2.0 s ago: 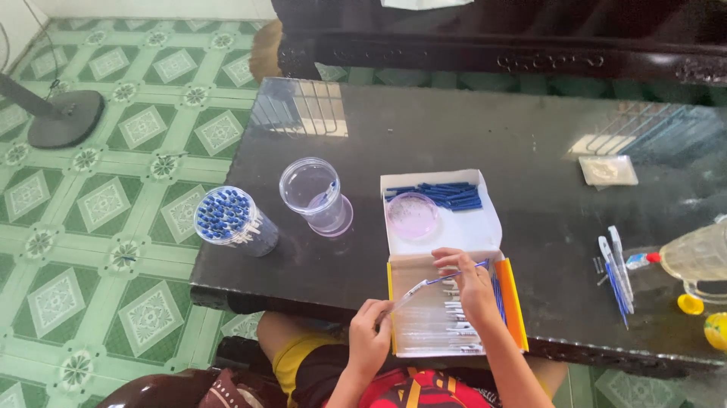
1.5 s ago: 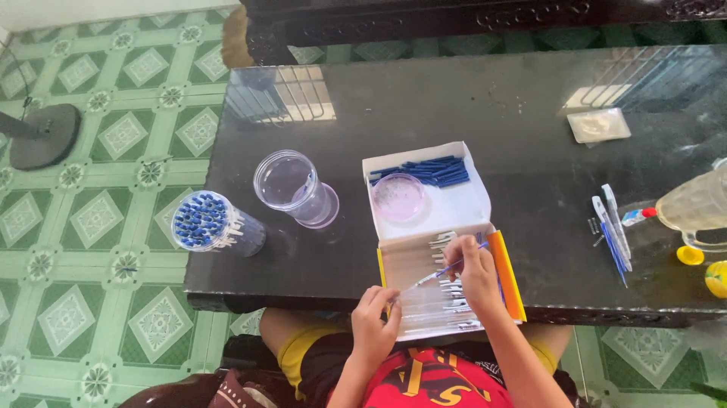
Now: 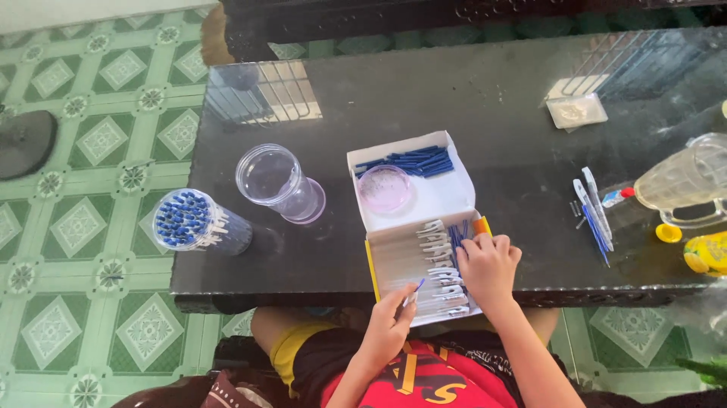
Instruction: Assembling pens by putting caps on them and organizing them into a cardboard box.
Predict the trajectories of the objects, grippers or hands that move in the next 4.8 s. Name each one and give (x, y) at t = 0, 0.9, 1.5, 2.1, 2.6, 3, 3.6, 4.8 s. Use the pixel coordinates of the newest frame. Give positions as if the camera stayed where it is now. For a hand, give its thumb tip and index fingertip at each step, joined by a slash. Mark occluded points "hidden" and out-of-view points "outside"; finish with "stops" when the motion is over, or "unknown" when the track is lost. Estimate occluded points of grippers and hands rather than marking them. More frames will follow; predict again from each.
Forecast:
clear pen barrel with white clip: (403, 305) (392, 295) (425, 286) (411, 304) (404, 321) (402, 293) (373, 292) (269, 189)
thin blue ink refill: (415, 291) (395, 283) hidden hidden hidden hidden hidden hidden
dark blue pen cap: hidden hidden (470, 239) (445, 255) (419, 281) (394, 270) (359, 255) hidden
left hand: (415, 304)/(419, 288) (400, 295)/(404, 277) (425, 301)/(436, 271) (419, 308)/(424, 276) (415, 301)/(405, 294) (399, 280)/(402, 275) (372, 291)/(363, 250) (342, 217)/(350, 227)
right hand: (463, 245)/(467, 247) (437, 167)/(436, 164) (482, 235)/(475, 226) (452, 251)/(453, 240) (430, 279)/(422, 276) (413, 268)/(411, 269) (400, 272)/(401, 263) (469, 283)/(480, 271)

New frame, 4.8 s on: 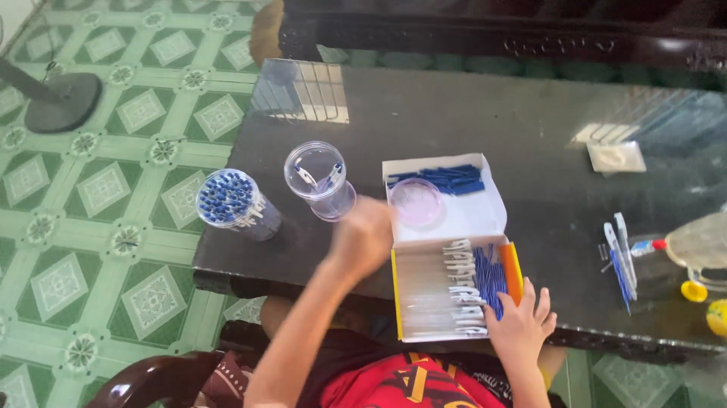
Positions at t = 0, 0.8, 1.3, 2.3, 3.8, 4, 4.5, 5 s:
clear pen barrel with white clip: hidden hidden (445, 296) (464, 339) (439, 346) (440, 349) (452, 351) (450, 352)
thin blue ink refill: hidden hidden (530, 265) (478, 342) (471, 324) (481, 320) (529, 281) (504, 275)
left hand: (378, 219)/(384, 230) (432, 300)/(437, 297) (443, 304)/(448, 292) (419, 187)/(417, 192) (447, 300)/(455, 295) (449, 305)/(459, 300) (465, 319)/(468, 285) (464, 313)/(466, 288)
right hand: (486, 307)/(497, 297) (504, 304)/(505, 303) (489, 289)/(486, 283) (470, 359)/(465, 361) (454, 353)/(449, 363) (462, 354)/(453, 364) (489, 309)/(482, 306) (477, 312)/(473, 316)

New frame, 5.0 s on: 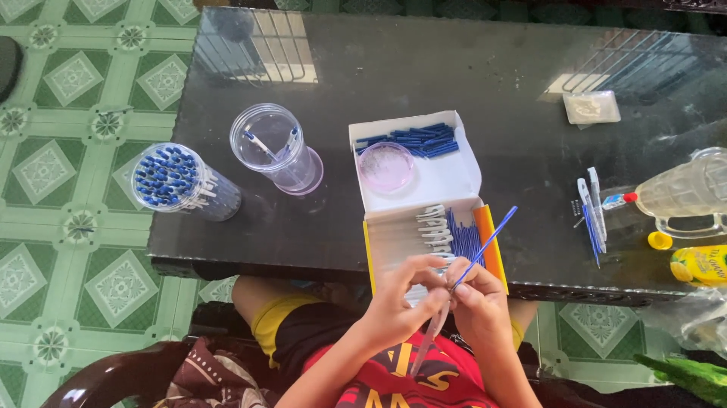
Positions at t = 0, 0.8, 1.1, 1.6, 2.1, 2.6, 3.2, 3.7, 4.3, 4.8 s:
clear pen barrel with white clip: (432, 331) (435, 341) (424, 339) (414, 329) (409, 322) (440, 311) (468, 322) (456, 294) (453, 313) (450, 311)
thin blue ink refill: (485, 247) (439, 249) (424, 255) (423, 265) (401, 279) (448, 276) (491, 273) hidden hidden hidden
dark blue pen cap: hidden hidden hidden hidden hidden hidden hidden (466, 201) (445, 229) hidden
left hand: (444, 291)/(446, 265) (445, 253)/(447, 234) (432, 259)/(435, 239) (430, 275)/(432, 256) (399, 251)/(411, 251) (437, 220)/(443, 224) (418, 164)/(422, 167) (473, 211)/(469, 213) (455, 237)/(443, 239) (456, 260)/(463, 260)
right hand: (458, 287)/(454, 291) (444, 288)/(442, 297) (437, 290)/(427, 293) (420, 300)/(402, 284) (407, 301)/(406, 284) (447, 280)/(452, 267) (490, 294)/(490, 269) (467, 274)/(463, 247) (454, 287)/(448, 262) (463, 275)/(449, 254)

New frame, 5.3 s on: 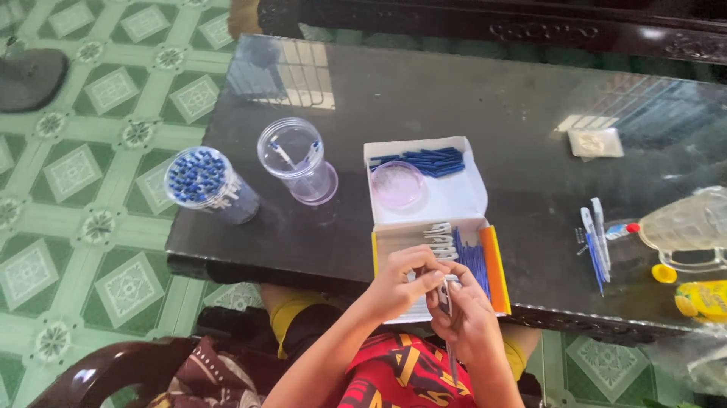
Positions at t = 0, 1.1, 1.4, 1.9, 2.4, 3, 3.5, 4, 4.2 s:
clear pen barrel with white clip: (450, 326) (396, 256) (265, 133) (279, 148) (290, 159) stops
clear pen barrel with white clip: hidden hidden hidden hidden hidden hidden hidden (417, 265) (454, 281)
thin blue ink refill: hidden hidden hidden hidden hidden hidden hidden (522, 272) (480, 276)
left hand: (441, 274)/(442, 280) (366, 225)/(367, 223) (224, 81)/(231, 90) (292, 129)/(285, 132) (417, 279)/(416, 266) (437, 304)/(432, 252) (421, 274)/(423, 253) (425, 262)/(424, 258) (455, 286)/(451, 288)
right hand: (449, 281)/(439, 266) (425, 274)/(415, 264) (472, 266)/(474, 257) (466, 281)/(472, 279) (465, 277)/(475, 280) (468, 277)/(474, 272) (471, 272)/(474, 275) (512, 286)/(504, 280) (456, 283)/(459, 268)

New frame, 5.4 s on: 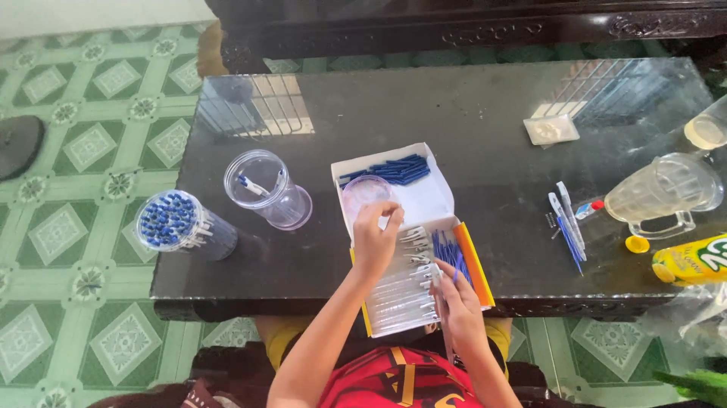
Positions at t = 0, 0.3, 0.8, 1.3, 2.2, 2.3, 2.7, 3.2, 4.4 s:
clear pen barrel with white clip: (442, 308) (431, 274) (425, 329) (423, 335) (435, 351) (435, 351) (438, 354) (446, 354) (442, 340)
thin blue ink refill: (457, 272) (441, 241) (436, 308) (433, 311) (477, 294) (479, 289) (461, 291) (455, 284) (426, 283)
left hand: (399, 212)/(400, 210) (378, 197)/(375, 195) (410, 294)/(412, 287) (401, 304)/(401, 298) (419, 315)/(420, 315) (419, 315)/(421, 315) (428, 321)/(427, 321) (442, 328)/(437, 325) (430, 309)/(429, 308)
right hand: (443, 278)/(435, 262) (431, 246)/(425, 233) (426, 318)/(417, 304) (423, 321)/(409, 308) (475, 288)/(448, 291) (475, 284)/(450, 288) (453, 288)/(436, 299) (443, 281)/(437, 304) (431, 332)/(422, 310)

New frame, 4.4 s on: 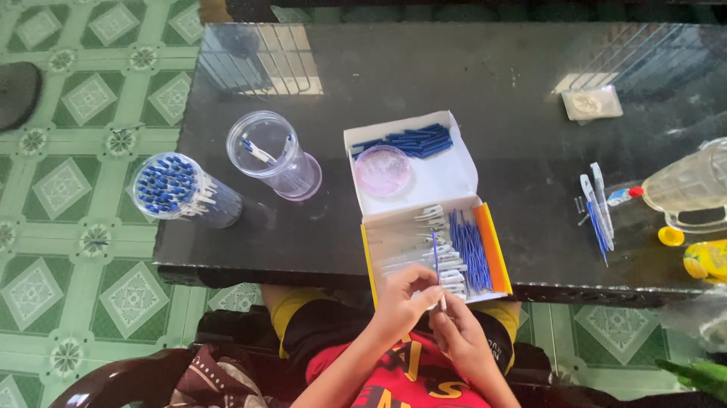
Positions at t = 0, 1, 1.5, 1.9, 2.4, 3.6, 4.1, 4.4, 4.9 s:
clear pen barrel with white clip: (448, 321) (454, 294) (454, 271) (471, 272) (514, 297) (442, 276) (441, 274) (437, 277) (432, 280)
thin blue ink refill: (436, 263) hidden hidden hidden (513, 265) hidden hidden hidden hidden
left hand: (438, 290)/(438, 289) (442, 267)/(439, 266) (428, 258)/(437, 257) (439, 185)/(438, 196) (436, 170)/(435, 144) (378, 239)/(379, 247) (372, 230)/(378, 239) (369, 232)/(373, 243) (403, 251)/(407, 253)
right hand: (437, 312)/(429, 288) (439, 289)/(437, 274) (456, 280)/(430, 251) (464, 264)/(461, 240) (510, 289)/(515, 262) (433, 281)/(416, 256) (431, 280)/(412, 255) (426, 282)/(408, 257) (412, 277)/(414, 240)

